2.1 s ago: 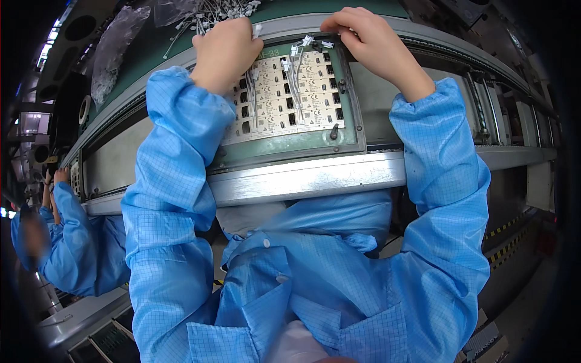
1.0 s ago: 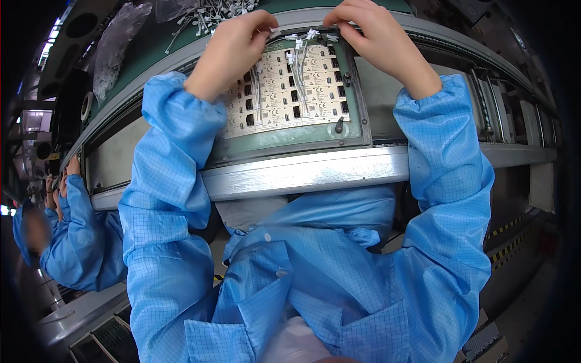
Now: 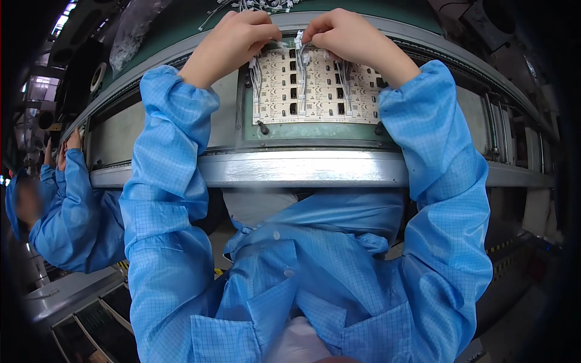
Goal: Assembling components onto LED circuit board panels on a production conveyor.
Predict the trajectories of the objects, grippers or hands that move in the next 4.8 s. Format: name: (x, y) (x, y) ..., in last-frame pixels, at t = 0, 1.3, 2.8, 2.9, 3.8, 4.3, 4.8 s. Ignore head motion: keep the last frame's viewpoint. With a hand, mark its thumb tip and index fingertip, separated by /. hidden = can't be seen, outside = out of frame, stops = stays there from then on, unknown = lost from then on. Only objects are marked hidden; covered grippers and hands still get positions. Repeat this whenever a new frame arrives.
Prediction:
green carrier tray with circuit board panel: (318, 91) (339, 96) (308, 95) (316, 93) (509, 136) (530, 144) (536, 144)
left hand: (268, 41)/(272, 35) (289, 43)/(301, 40) (229, 29)/(241, 23) (226, 29)/(238, 24) (258, 213)/(267, 211) (232, 191)/(231, 171) (241, 193)/(228, 170)
right hand: (318, 42)/(311, 39) (340, 62)/(324, 54) (249, 114)/(231, 68) (237, 111)/(224, 69) (490, 129)/(496, 101) (530, 155)/(537, 142) (539, 140)/(542, 143)

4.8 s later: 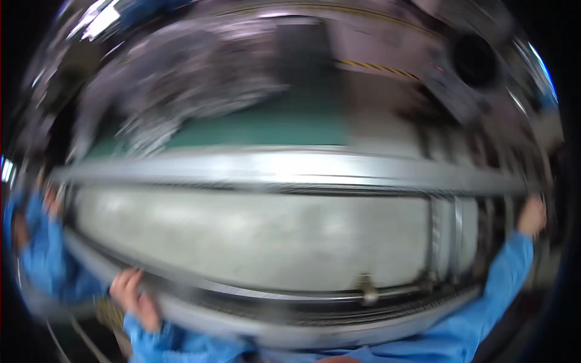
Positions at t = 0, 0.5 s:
green carrier tray with circuit board panel: (517, 228) outside
left hand: (143, 296)/(134, 277) (99, 172)/(99, 165)
right hand: (527, 191)/(531, 192) (243, 104)/(219, 88)

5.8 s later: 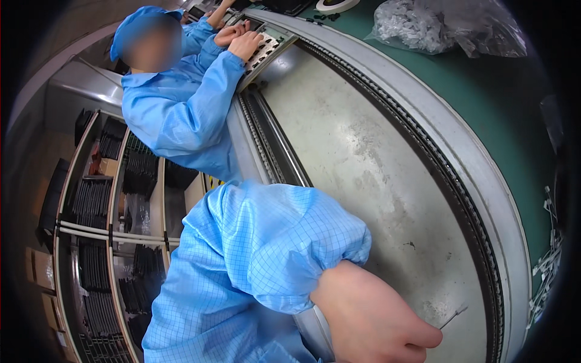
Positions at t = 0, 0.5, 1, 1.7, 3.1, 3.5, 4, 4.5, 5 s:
short wire with white connector: (452, 318) hidden hidden hidden hidden hidden outside outside hidden
left hand: outside/(380, 361) outside outside outside outside outside outside outside outside

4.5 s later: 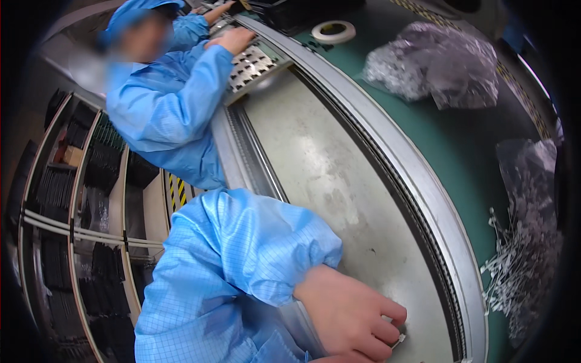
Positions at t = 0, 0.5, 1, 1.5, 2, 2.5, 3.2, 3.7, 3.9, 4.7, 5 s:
short wire with white connector: (398, 341) hidden hidden hidden hidden hidden (370, 345) (372, 346) stops
short wire with white connector: hidden hidden hidden (409, 359) (410, 357) (408, 358) outside outside outside outside outside
left hand: outside/(371, 360) outside/(361, 360) (338, 358)/(349, 354) (341, 331)/(358, 343) (352, 334)/(369, 344) (351, 333)/(371, 343) (336, 338)/(367, 351) (341, 342)/(367, 355) (343, 343)/(369, 354) (349, 346)/(368, 357) (342, 347)/(366, 355)

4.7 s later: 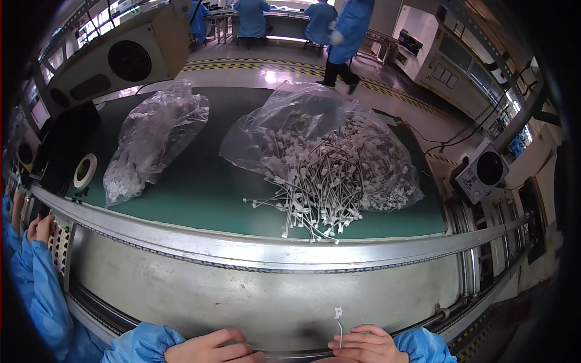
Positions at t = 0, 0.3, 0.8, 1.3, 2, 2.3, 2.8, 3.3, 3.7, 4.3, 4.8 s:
green carrier tray with circuit board panel: (60, 245) (60, 245) (60, 245) (60, 245) (60, 245) (60, 245) (60, 245) (60, 245) (60, 245) (121, 242) (119, 245)
short wire with white connector: (265, 352) (264, 351) (263, 353) hidden hidden hidden (275, 325) (267, 295) (124, 306) hidden hidden
short wire with white connector: (341, 328) (339, 329) (341, 329) (357, 307) hidden hidden hidden (453, 331) (439, 332) (356, 282) (340, 285)
left hand: outside/(270, 362) outside outside outside/(276, 361) outside/(269, 362) outside (245, 333)/(257, 335) (237, 304)/(247, 306) (132, 337)/(127, 346) (65, 222)/(60, 214) (77, 226)/(75, 224)
right hand: (338, 362)/(337, 354) (339, 360)/(337, 353) (340, 362)/(337, 354) (358, 338)/(348, 347) (358, 335)/(350, 332) (351, 327)/(347, 336) (333, 338)/(330, 333) (421, 359)/outside (414, 356)/(409, 360) (357, 311)/(346, 314) (344, 318)/(338, 318)

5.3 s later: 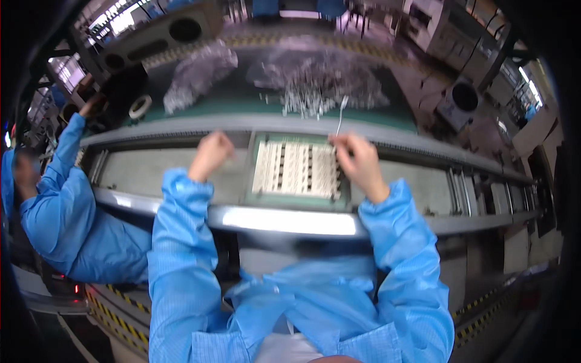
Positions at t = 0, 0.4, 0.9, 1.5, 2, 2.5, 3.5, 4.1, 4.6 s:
short wire with white connector: hidden (260, 120) (268, 119) (286, 112) (284, 117) (287, 116) hidden hidden (260, 118)
short wire with white connector: (340, 118) (297, 117) (297, 132) (308, 131) (308, 131) (308, 131) hidden hidden hidden
short wire with white connector: hidden hidden hidden hidden hidden (336, 93) (391, 148) (377, 154) (363, 151)
left hand: (224, 142)/(222, 143) (261, 132)/(260, 130) (264, 137)/(265, 133) (281, 141)/(282, 134) (278, 145)/(280, 140) (280, 145)/(281, 141) unknown
right hand: (339, 146)/(334, 140) (302, 139)/(303, 134) (303, 152)/(303, 148) (336, 116)/(340, 112) (334, 113)/(336, 112) (339, 111)/(336, 104) (398, 166)/(403, 166) (383, 175)/(391, 176) (376, 150)/(379, 144)

